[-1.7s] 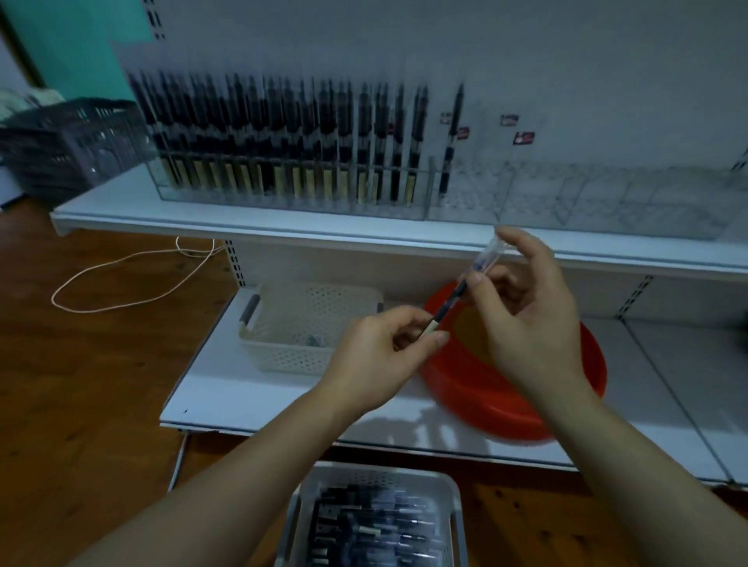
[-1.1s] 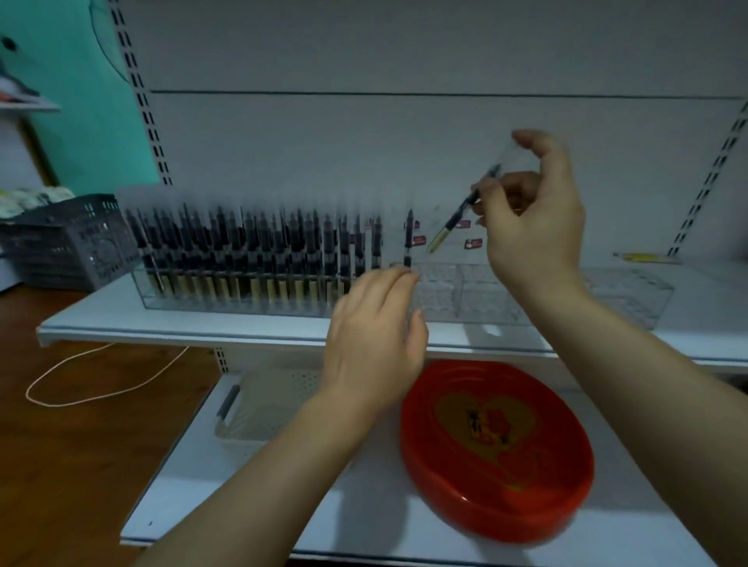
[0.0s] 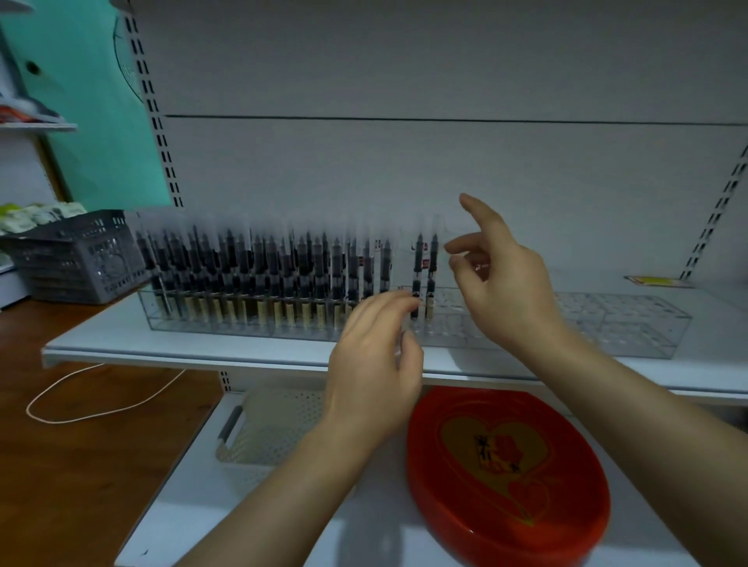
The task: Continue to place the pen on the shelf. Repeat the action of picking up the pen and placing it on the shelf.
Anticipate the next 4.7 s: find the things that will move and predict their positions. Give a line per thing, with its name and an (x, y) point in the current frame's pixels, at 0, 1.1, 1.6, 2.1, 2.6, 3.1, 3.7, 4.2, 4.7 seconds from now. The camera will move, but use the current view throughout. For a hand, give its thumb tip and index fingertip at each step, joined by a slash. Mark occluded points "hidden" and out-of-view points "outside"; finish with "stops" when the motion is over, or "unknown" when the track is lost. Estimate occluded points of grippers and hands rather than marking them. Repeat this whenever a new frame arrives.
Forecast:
black pen with clear cap: hidden hidden hidden outside (408, 518) (454, 419) (492, 227) (442, 256) (450, 278)
left hand: (404, 329)/(416, 300) outside outside outside outside (441, 449)/(459, 469) (442, 321)/(435, 289) (419, 316)/(427, 282) (428, 323)/(428, 283)
right hand: (455, 254)/(462, 195) outside outside outside (419, 499)/(418, 478) (462, 383)/(464, 350) (526, 193)/(550, 161) (451, 233)/(447, 196) (465, 255)/(478, 195)

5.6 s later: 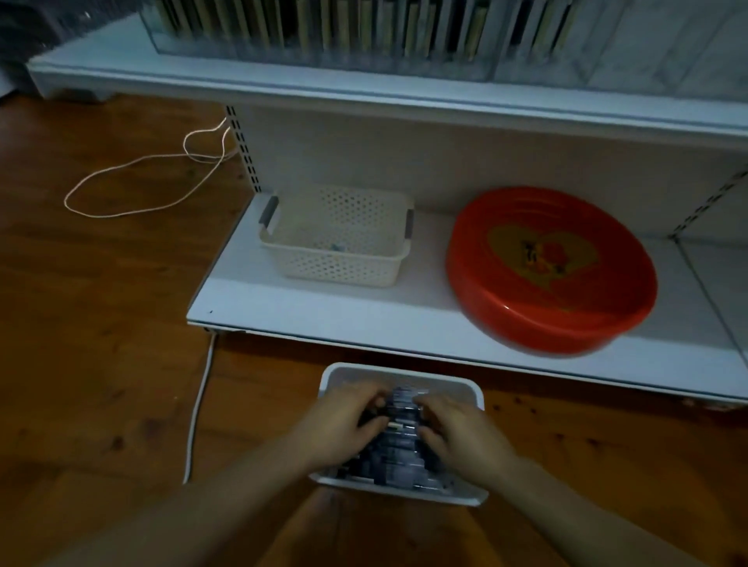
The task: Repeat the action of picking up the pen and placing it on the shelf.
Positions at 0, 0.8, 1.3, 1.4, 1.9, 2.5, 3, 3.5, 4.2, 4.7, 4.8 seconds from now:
black pen with clear cap: hidden (396, 427) (405, 381) (412, 368) (472, 245) outside outside outside outside stops
left hand: (388, 414)/(391, 388) (373, 425)/(382, 395) (373, 394)/(382, 389) (378, 385)/(388, 381) (433, 287)/(448, 288) (562, 61)/(561, 45) (528, 47)/outside (530, 52)/outside (555, 31)/outside (446, 290)/(444, 278) (421, 340)/(420, 320)
right hand: (415, 422)/(409, 390) (421, 432)/(418, 430) (440, 368)/(437, 356) (448, 350)/(451, 338) (504, 209)/(519, 174) outside outside outside outside (456, 310)/(452, 282) (434, 365)/(428, 339)

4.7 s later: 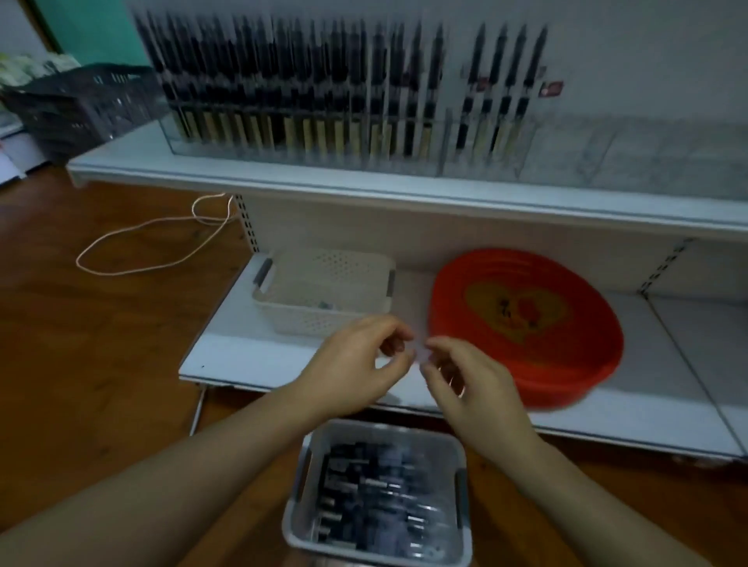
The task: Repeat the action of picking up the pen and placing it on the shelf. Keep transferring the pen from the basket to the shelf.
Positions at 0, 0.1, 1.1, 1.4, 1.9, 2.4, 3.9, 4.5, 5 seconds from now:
black pen with clear cap: hidden hidden (383, 474) (396, 419) (445, 297) (575, 105) (474, 100) stops
left hand: (414, 349)/(413, 337) (395, 395)/(396, 376) (360, 483)/(369, 474) (370, 444)/(385, 446) (427, 338)/(440, 323) (480, 171)/(480, 158) (449, 147)/(452, 108) (378, 431)/(381, 412) (360, 520)/(375, 499)
right hand: (424, 367)/(421, 341) (409, 421)/(404, 395) (394, 453)/(390, 455) (411, 399)/(412, 379) (447, 283)/(467, 244) (633, 46)/outside (507, 72)/(515, 14) (396, 435)/(388, 413) (391, 539)/(392, 527)

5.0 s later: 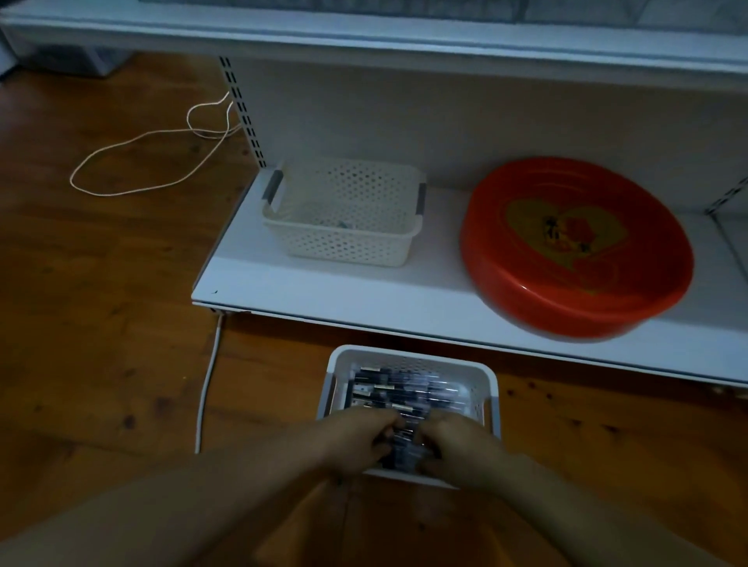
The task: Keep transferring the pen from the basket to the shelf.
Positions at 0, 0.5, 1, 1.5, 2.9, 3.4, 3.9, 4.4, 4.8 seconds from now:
black pen with clear cap: hidden (405, 403) (433, 330) (492, 248) outside outside stops
left hand: (389, 440)/(402, 421) (389, 415)/(394, 407) (432, 349)/(429, 362) (491, 250)/(498, 272) outside (556, 5)/outside (421, 342)/(422, 331) (395, 451)/(398, 451) (366, 448)/(386, 439)
right hand: (419, 457)/(420, 446) (420, 392)/(417, 392) (455, 303)/(461, 277) (518, 201)/(533, 160) outside outside (447, 336)/(435, 319) (431, 440)/(418, 442) (416, 456)/(427, 474)

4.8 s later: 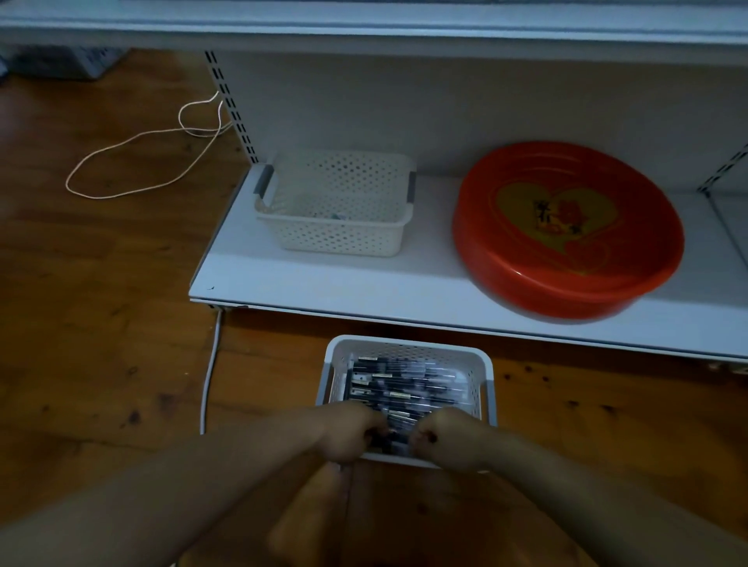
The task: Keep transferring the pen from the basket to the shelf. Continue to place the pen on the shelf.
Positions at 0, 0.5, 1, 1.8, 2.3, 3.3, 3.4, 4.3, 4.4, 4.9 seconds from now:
black pen with clear cap: hidden (406, 422) (429, 354) (520, 189) outside outside outside stops
left hand: (366, 434)/(385, 425) (376, 421)/(377, 428) (418, 370)/(426, 368) (524, 196)/(527, 203) outside outside outside (390, 391)/(389, 383) (393, 405)/(393, 400) (368, 436)/(391, 429)
right hand: (415, 441)/(426, 457) (430, 395)/(428, 408) (450, 315)/(451, 300) (545, 135)/(557, 82) outside outside outside (416, 378)/(410, 370) (417, 403)/(412, 398) (415, 441)/(413, 442)

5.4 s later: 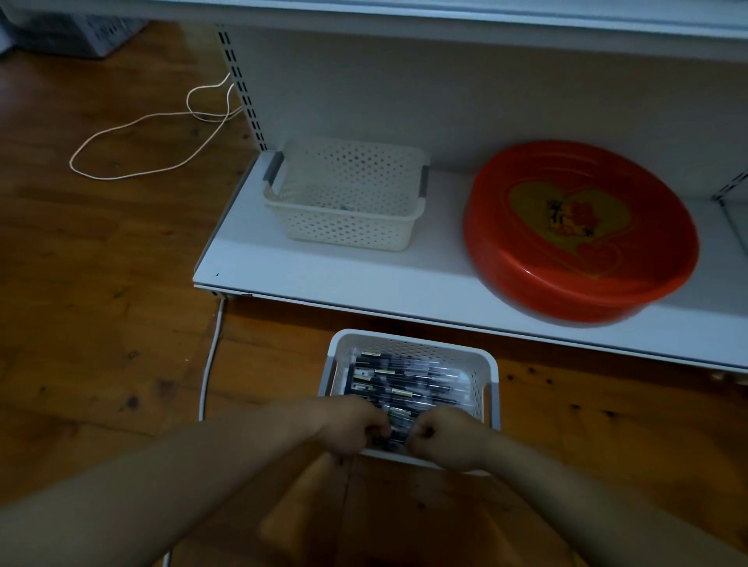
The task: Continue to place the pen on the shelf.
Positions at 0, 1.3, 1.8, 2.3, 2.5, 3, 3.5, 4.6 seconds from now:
black pen with clear cap: (397, 436) (469, 289) (593, 141) outside outside outside outside hidden
left hand: (362, 429)/(386, 430) (460, 317)/(469, 315) (562, 167)/(578, 170) outside outside outside outside (398, 392)/(405, 364)
right hand: (408, 439)/(431, 456) (493, 258)/(500, 233) (636, 74)/outside outside unknown

